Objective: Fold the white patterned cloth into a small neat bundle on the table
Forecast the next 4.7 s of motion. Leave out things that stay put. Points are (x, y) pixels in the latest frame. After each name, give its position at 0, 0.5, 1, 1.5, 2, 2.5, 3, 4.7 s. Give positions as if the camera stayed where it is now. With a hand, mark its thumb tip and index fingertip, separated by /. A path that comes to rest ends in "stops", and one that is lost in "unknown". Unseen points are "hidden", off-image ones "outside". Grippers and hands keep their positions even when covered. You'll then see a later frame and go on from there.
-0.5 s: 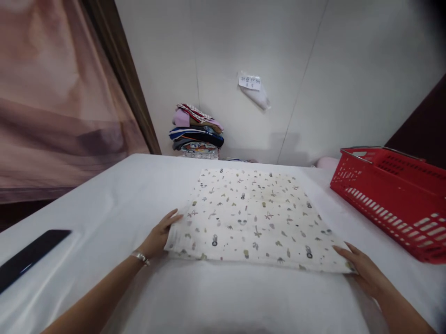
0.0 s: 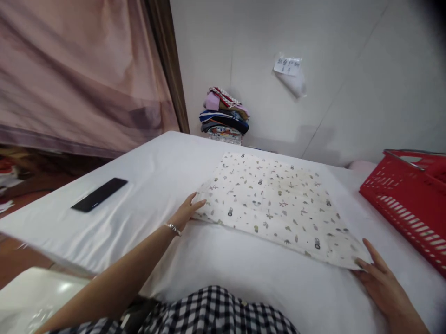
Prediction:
white patterned cloth: (272, 199) (274, 201) (263, 192) (260, 192) (264, 193) (264, 190) (265, 190) (254, 185)
right hand: (356, 256)/(361, 239) (353, 255)/(354, 247) (363, 243)/(351, 238) (375, 229)/(349, 227) (358, 235)/(353, 221) (357, 241)/(356, 227) (366, 238)/(356, 224) (348, 253)/(344, 230)

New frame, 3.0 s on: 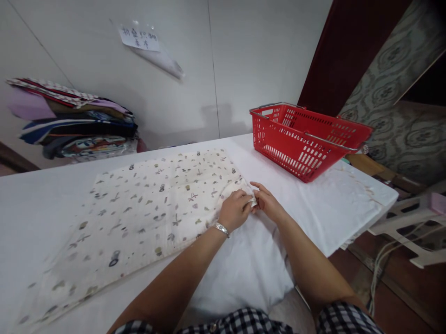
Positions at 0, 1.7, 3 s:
white patterned cloth: (146, 208) (150, 202) (163, 219)
left hand: (250, 204)/(254, 201) (233, 162)/(234, 165) outside
right hand: (253, 194)/(249, 184) (253, 210)/(250, 191) (258, 209)/(255, 204)

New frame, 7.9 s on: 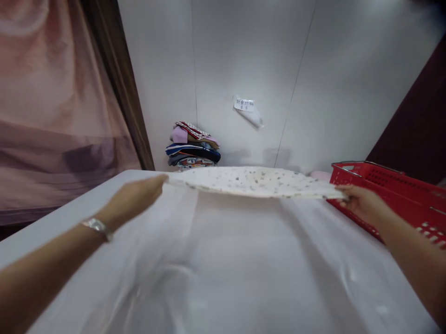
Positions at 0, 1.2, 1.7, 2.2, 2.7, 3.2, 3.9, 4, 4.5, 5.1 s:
white patterned cloth: (251, 182) (250, 234) (243, 235) (245, 230) stops
right hand: (341, 194)/(338, 189) (355, 286)/(347, 287) (324, 285)/(315, 272) (244, 298)/(242, 267) (255, 261)/(255, 242) (292, 232)/(295, 223) unknown

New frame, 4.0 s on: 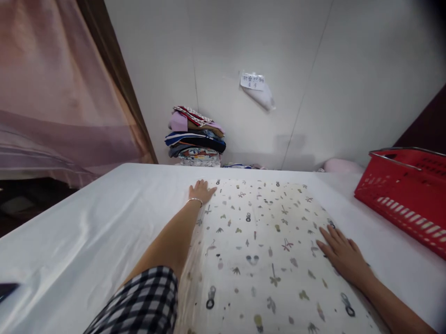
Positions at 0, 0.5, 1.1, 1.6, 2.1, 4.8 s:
white patterned cloth: (266, 243) (266, 243) (266, 243) (266, 243) (266, 243) (257, 249)
left hand: (215, 188)/(207, 182) (216, 190)/(211, 184) (216, 189)/(211, 183) (215, 189)/(210, 182) (215, 189)/(211, 182) (172, 323)/(179, 286)
right hand: (322, 248)/(319, 235) (246, 196)/(249, 186) (270, 188)/(274, 183) (287, 187)/(289, 185) (283, 186)/(287, 182) unknown

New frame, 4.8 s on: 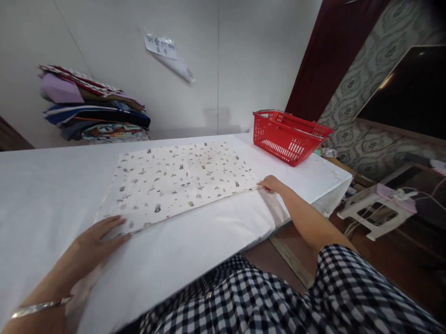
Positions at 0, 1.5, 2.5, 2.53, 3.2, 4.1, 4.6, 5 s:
left hand: (124, 231)/(124, 220) (176, 215)/(177, 214) (170, 207)/(174, 206) (169, 206)/(173, 205) (171, 212)/(174, 213) (174, 216)/(178, 214) (175, 211)/(178, 211) (174, 211)/(177, 211)

